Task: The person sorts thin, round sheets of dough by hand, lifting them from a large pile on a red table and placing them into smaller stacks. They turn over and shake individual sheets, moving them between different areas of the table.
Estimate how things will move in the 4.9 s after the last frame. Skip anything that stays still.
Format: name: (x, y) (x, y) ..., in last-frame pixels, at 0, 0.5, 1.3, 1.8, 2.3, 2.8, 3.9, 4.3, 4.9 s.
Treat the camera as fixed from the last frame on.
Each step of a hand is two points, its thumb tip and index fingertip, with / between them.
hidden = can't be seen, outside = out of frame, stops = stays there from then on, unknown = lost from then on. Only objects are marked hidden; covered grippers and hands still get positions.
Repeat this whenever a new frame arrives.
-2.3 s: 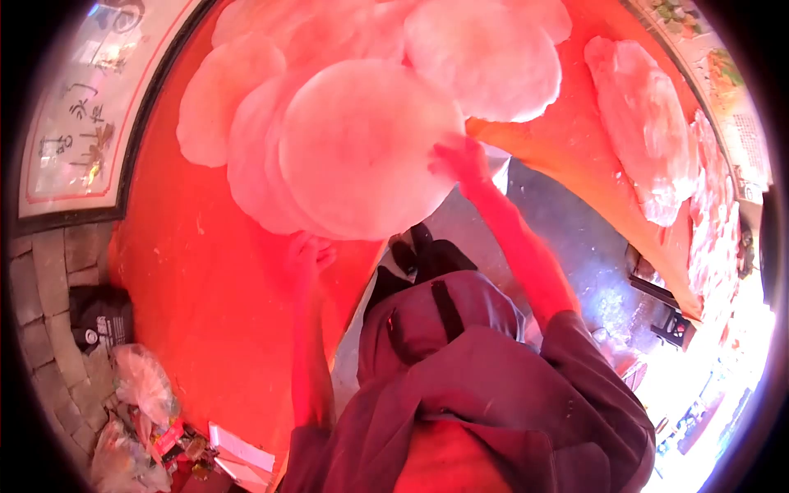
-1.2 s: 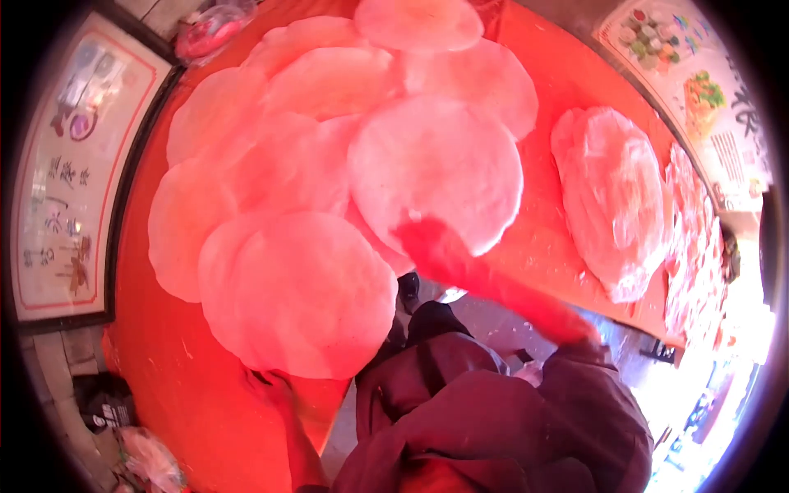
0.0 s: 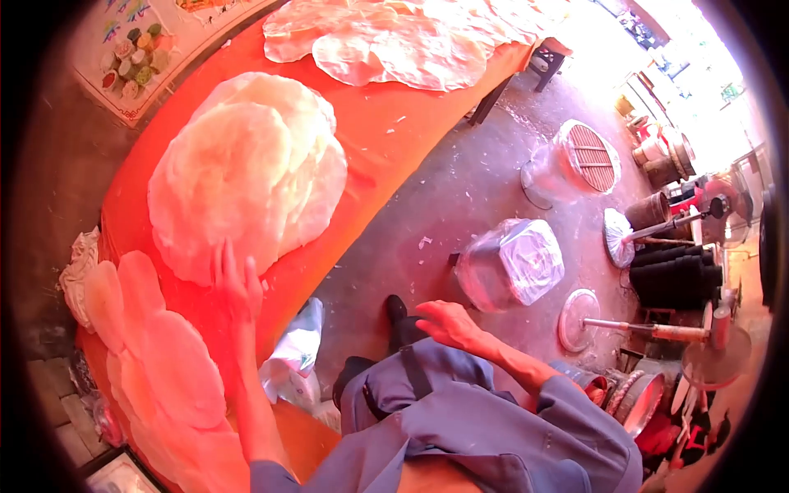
round dough sheet: (407, 59) (407, 59) (407, 59) (407, 59) (421, 64) (423, 6) (493, 33) (493, 31) (513, 18)
round dough sheet: hidden hidden (469, 19) (469, 19) (468, 19) (514, 7) (531, 2) (519, 20) outside
left hand: (247, 259)/(230, 241) (269, 193)/(253, 171) (399, 90)/(394, 75) (377, 71)/(365, 69) (400, 40)/(395, 39) outside (494, 6)/(491, 10) (507, 9)/(499, 7) outside
right hand: (421, 326)/(420, 310) (442, 287)/(444, 273) (494, 191)/(494, 183) (546, 157)/(545, 154) (494, 39)/(493, 33) outside (545, 10)/(540, 8) (546, 16)/(544, 14) (567, 28)/(565, 29)

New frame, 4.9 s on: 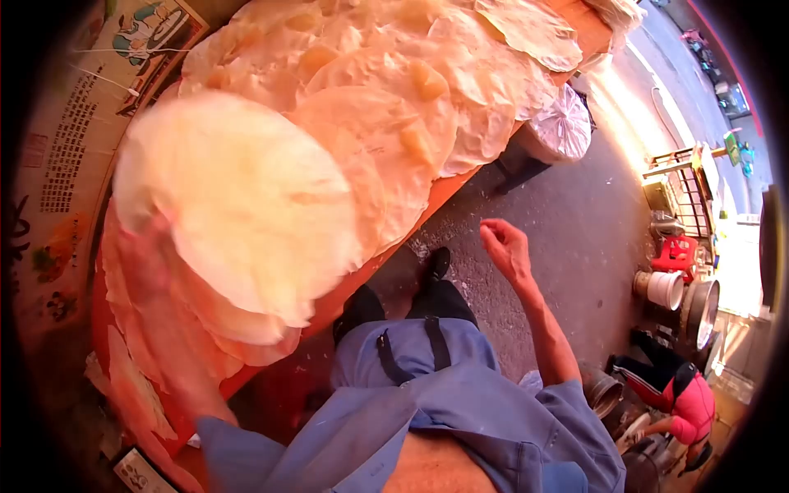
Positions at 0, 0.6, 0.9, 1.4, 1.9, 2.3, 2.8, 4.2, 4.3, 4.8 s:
round dough sheet: (247, 314) (340, 54) (340, 54) (340, 54) (340, 54) (340, 54) hidden hidden hidden hidden
round dough sheet: (240, 203) (429, 26) (435, 31) (435, 31) (435, 31) (435, 31) hidden hidden hidden hidden
round dough sheet: hidden (481, 121) (481, 121) (483, 93) outside (419, 6) hidden hidden hidden hidden
round dough sheet: hidden hidden (352, 145) (352, 145) (388, 108) (403, 102) (379, 42) (351, 45) stops
round dough sheet: (530, 31) (530, 31) (530, 31) (530, 31) (530, 31) (531, 18) outside (437, 32) stops
round dough sheet: hidden hidden hidden hidden hidden hidden hidden outside outside (428, 25)
left hand: (162, 211)/(146, 177) (458, 93)/(458, 58) (430, 189)/(417, 147) (429, 169)/(416, 138) (400, 145)/(408, 115) (344, 63)/(330, 35) (335, 67)/(321, 70) (376, 137)/(348, 118) unknown
right hand: (484, 229)/(483, 224) (504, 230)/(505, 223) (507, 119)/(520, 114) (528, 61)/(527, 67) outside (526, 51)/(527, 46) outside outside unknown

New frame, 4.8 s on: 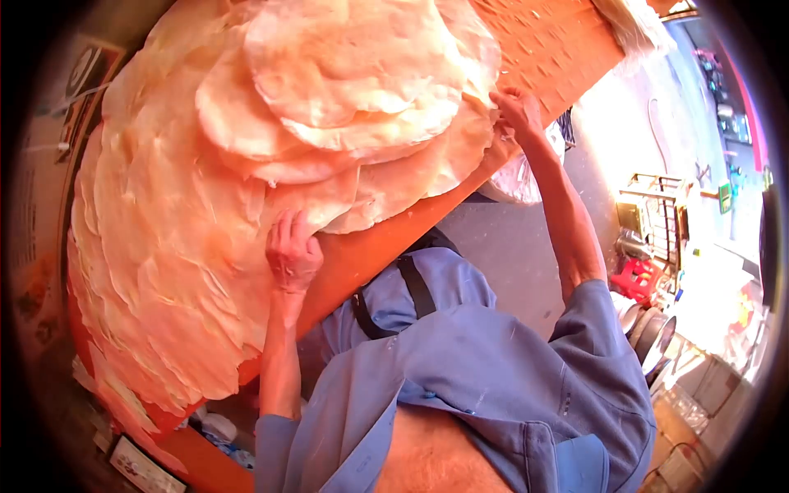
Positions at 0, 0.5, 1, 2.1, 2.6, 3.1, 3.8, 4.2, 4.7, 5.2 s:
round dough sheet: (308, 197) (291, 201) (269, 154) (300, 155) (242, 150) (236, 149) (251, 226) (118, 256) (338, 65) (332, 98)
round dough sheet: (472, 68) (478, 73) hidden (351, 42) (281, 78) (281, 78) (281, 78) hidden hidden hidden
round dough sheet: hidden hidden hidden hidden (344, 154) (342, 151) (512, 45) (360, 57) (436, 70) hidden
round dough sheet: hidden hidden hidden hidden hidden hidden hidden (483, 56) (483, 56) (453, 52)
left hand: (307, 231)/(302, 211) (227, 264)/(240, 238) (71, 144)/(125, 105) (236, 202)/(248, 178) (255, 176)/(264, 175) (254, 189)/(261, 187) (194, 267)/(197, 254) (58, 167)/(76, 127) (221, 164)/(217, 153) (310, 222)/(301, 218)
right hand: (488, 93)/(498, 98) (493, 87)/(495, 90) (483, 109)/(480, 109) (344, 84)/(336, 59) (277, 185)/(289, 181) (286, 179)/(291, 177) outside (329, 139)/(325, 121) (494, 66)/(498, 70) (500, 28)/(500, 33)

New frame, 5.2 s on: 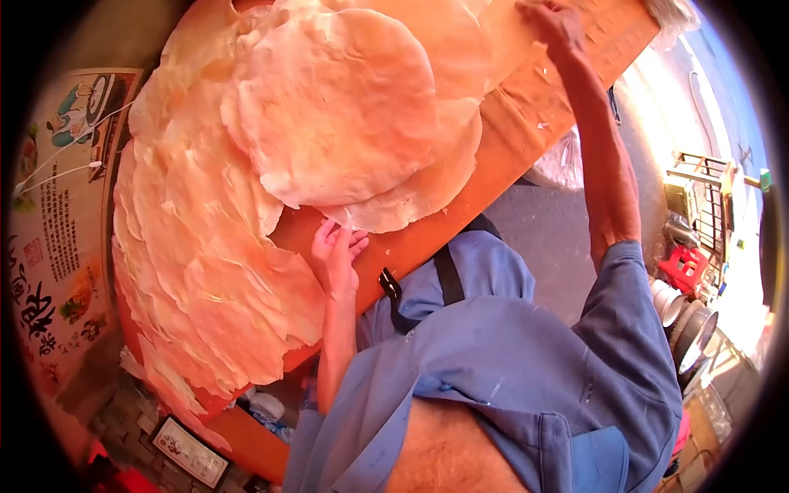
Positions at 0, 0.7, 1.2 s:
round dough sheet: (475, 37) (350, 44) (350, 44)
round dough sheet: (413, 195) (390, 191) (467, 264)
left hand: (344, 225)/(336, 219) (331, 205)/(345, 202) (318, 340)/(350, 270)
right hand: (523, 6)/(524, 12) (468, 104)/(478, 77) (585, 117)/(563, 114)

